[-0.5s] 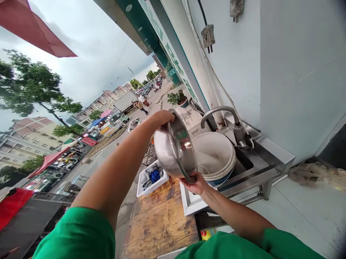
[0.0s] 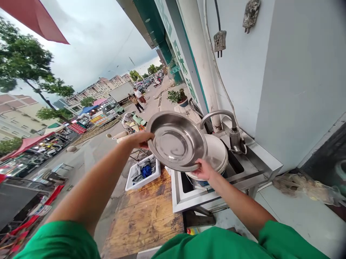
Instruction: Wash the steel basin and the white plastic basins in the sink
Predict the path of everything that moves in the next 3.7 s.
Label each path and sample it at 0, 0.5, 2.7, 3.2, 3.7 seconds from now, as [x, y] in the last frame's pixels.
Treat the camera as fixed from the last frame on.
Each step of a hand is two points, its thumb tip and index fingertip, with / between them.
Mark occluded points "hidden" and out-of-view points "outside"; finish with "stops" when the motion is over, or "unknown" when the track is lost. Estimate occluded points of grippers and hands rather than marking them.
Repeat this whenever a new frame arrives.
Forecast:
steel basin: [177, 145] [181, 146] [185, 150] stops

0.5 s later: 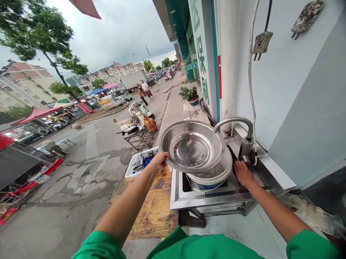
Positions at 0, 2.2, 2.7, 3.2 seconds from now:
left hand: [169, 158]/[166, 154] [175, 145]/[171, 144] unknown
right hand: [238, 171]/[232, 164] [203, 182]/[205, 178] unknown

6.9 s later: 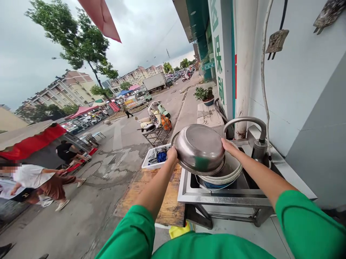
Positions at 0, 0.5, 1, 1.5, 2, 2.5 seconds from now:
steel basin: [199, 148] [186, 147] [175, 132] [168, 136] [159, 160] [152, 178]

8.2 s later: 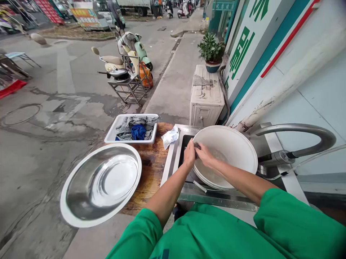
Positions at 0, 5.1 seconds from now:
steel wool scrubber: [197, 146] [153, 164]
left hand: [191, 141]/[194, 139] [197, 152]/[197, 152]
right hand: [194, 146]/[193, 145] [206, 166]/[211, 170]

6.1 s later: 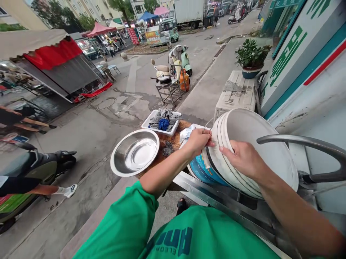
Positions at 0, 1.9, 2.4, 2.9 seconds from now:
white plastic bucket with blue label: [246, 155] [222, 251] [222, 248] [211, 228]
left hand: [214, 137]/[214, 136] [190, 194]/[192, 189] [205, 176]/[209, 173] [215, 162]/[220, 162]
right hand: [221, 147]/[236, 154] [222, 221]/[232, 201] [236, 192]/[229, 186] [238, 169]/[226, 169]

